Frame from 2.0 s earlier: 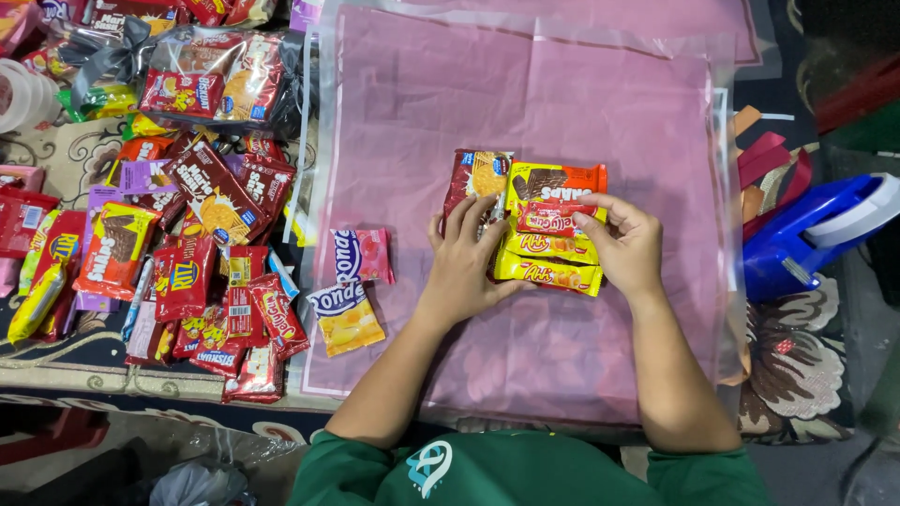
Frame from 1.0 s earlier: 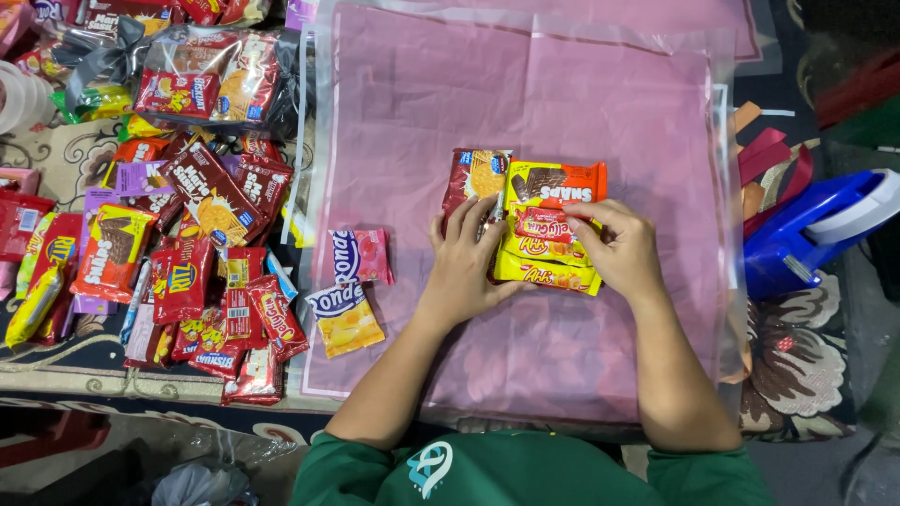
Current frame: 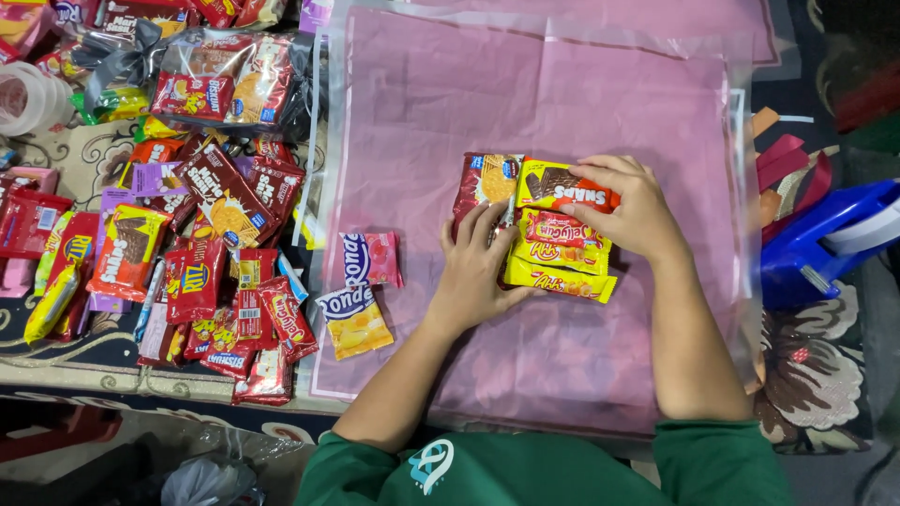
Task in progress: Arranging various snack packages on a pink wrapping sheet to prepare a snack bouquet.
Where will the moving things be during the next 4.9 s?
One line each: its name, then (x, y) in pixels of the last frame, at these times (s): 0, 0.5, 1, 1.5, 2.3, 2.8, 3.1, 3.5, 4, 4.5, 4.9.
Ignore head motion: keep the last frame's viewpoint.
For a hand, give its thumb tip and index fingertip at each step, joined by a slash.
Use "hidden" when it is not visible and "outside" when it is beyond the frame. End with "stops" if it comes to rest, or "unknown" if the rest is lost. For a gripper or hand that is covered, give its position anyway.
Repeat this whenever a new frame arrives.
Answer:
yellow Ahh snack bar: (560, 254) (560, 254) (560, 254) (560, 254) (557, 254) (557, 255) (556, 256) (555, 259) (557, 263) (564, 273) (560, 302)
left hand: (539, 296)/(516, 235) (539, 296)/(516, 234) (539, 296)/(516, 235) (541, 298)/(516, 235) (538, 297)/(513, 235) (538, 298)/(513, 235) (536, 297)/(513, 235) (533, 297)/(513, 236) (531, 298)/(513, 237) (539, 285)/(514, 237) (524, 258)/(514, 235)
right hand: (566, 209)/(571, 171) (565, 212)/(566, 176) (583, 231)/(578, 211) (602, 230)/(613, 221) (599, 262)/(622, 231) (598, 266)/(611, 237) (597, 268)/(602, 240) (597, 273)/(605, 248) (600, 278)/(618, 247) (614, 283)/(607, 260) (615, 244)/(632, 241)

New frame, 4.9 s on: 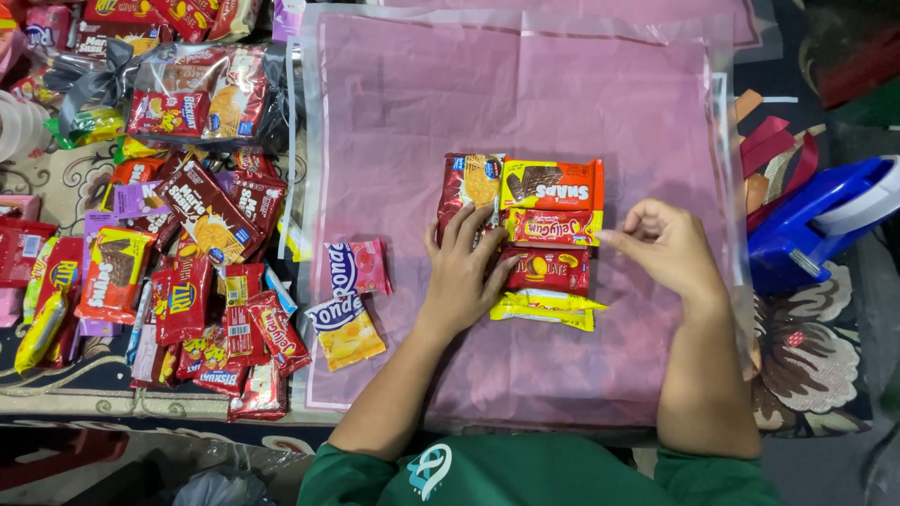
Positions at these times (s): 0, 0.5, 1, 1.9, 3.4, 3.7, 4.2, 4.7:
pink Ronde packet: (357, 267) (357, 267) (357, 267) (357, 267) (357, 267) (357, 267) (349, 266) (286, 235)
yellow Ronde packet: (345, 330) (345, 330) (345, 330) (345, 330) (345, 330) (345, 330) (346, 324) (307, 342)
left hand: (515, 258)/(504, 235) (504, 256)/(489, 216) (498, 258)/(490, 217) (506, 257)/(497, 221) (505, 255)/(504, 227) (421, 289)/(404, 265) (378, 343)/(338, 327) (311, 380)/(280, 358)
right hand: (607, 238)/(624, 233) (591, 246)/(599, 227) (587, 231)/(597, 222) (598, 231)/(602, 222) (584, 218)/(595, 221) (519, 249)/(531, 252) (364, 297)/(333, 240) (295, 265)/(272, 216)

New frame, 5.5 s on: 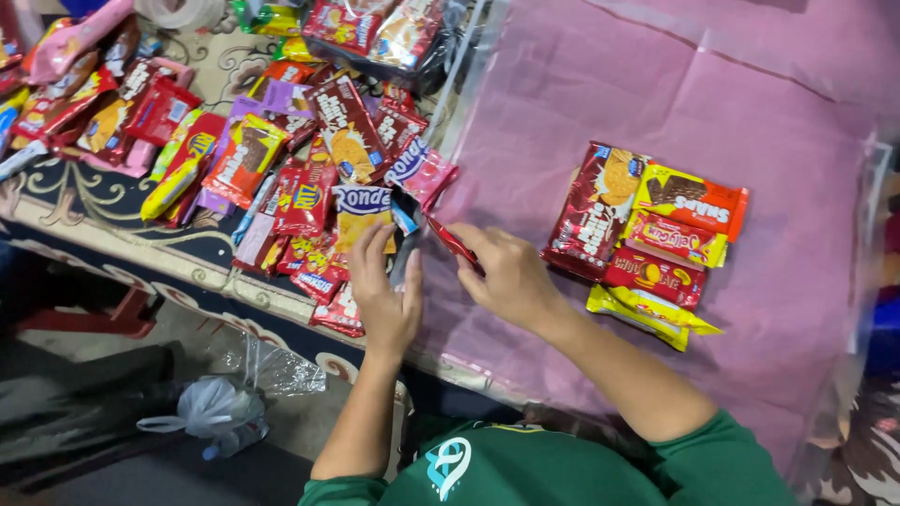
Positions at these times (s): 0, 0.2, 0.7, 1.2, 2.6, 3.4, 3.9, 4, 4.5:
red JellyGum packet: (453, 242) (494, 250) (644, 239) (679, 235) (685, 238) stops
left hand: (415, 252)/(393, 228) (487, 239)/(489, 217) (638, 209)/(642, 205) (641, 212)/(645, 207) (650, 219)/(661, 208) (647, 225)/(656, 222) (666, 247)/(669, 232) (664, 245)/(669, 230) (665, 239)/(669, 221)
right hand: (458, 257)/(448, 230) (515, 268)/(504, 261) (736, 245)/(739, 233) (715, 247)/(729, 229) (720, 254)/(734, 238) (717, 252)/(728, 241) (719, 249)/(728, 240) (720, 248)/(729, 241) (720, 249)/(739, 234)

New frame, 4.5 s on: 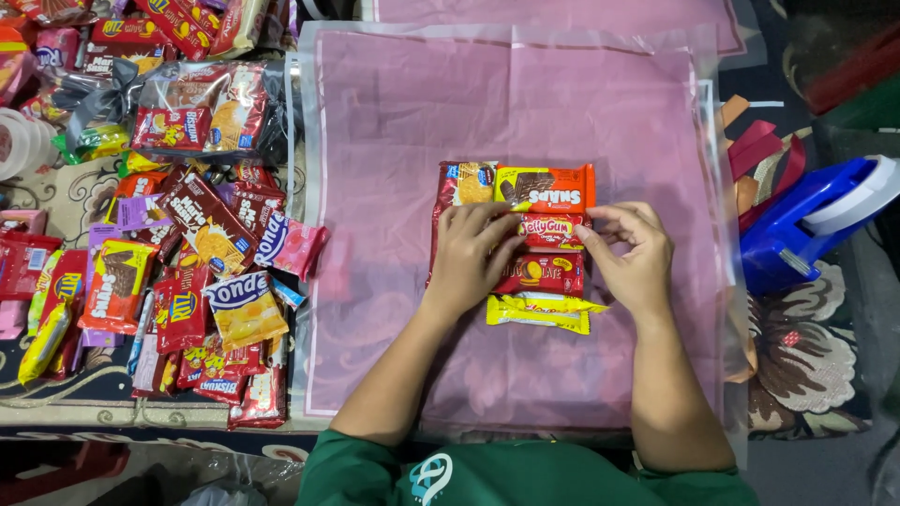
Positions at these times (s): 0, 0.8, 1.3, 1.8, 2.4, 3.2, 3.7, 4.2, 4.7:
yellow Ahh snack bar: (551, 302) (551, 302) (551, 302) (545, 303) (541, 266) (545, 264) (547, 263) (548, 263) (540, 261)
yellow Ahh snack bar: (537, 316) (537, 316) (537, 316) (537, 316) (537, 316) (537, 316) (537, 316) (533, 313) (564, 281)
left hand: (522, 238)/(520, 220) (463, 209)/(447, 172) (465, 208)/(441, 170) (470, 211)/(443, 170) (512, 252)/(508, 247) (507, 252)/(507, 243) (506, 247)/(500, 243) (515, 274)/(510, 247) (506, 267)/(518, 235)
right hand: (579, 229)/(589, 210) (553, 253)/(560, 208) (558, 255)/(575, 206) (558, 318)/(546, 289) (550, 270)/(546, 259) (557, 273)/(558, 257) (565, 277)/(565, 244) (557, 329)/(546, 303) (578, 305)/(568, 283)

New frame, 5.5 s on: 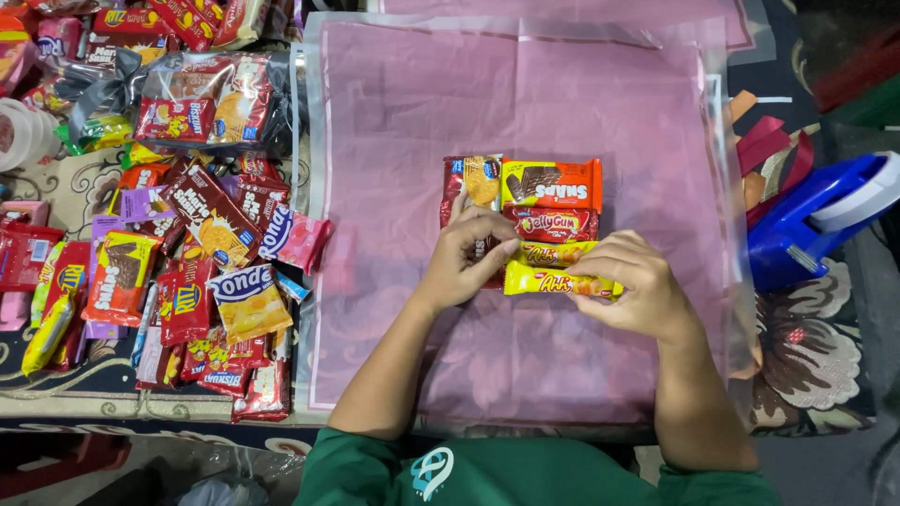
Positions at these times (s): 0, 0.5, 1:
left hand: (519, 246)/(518, 243) (506, 240)/(508, 227) (513, 241)/(509, 234)

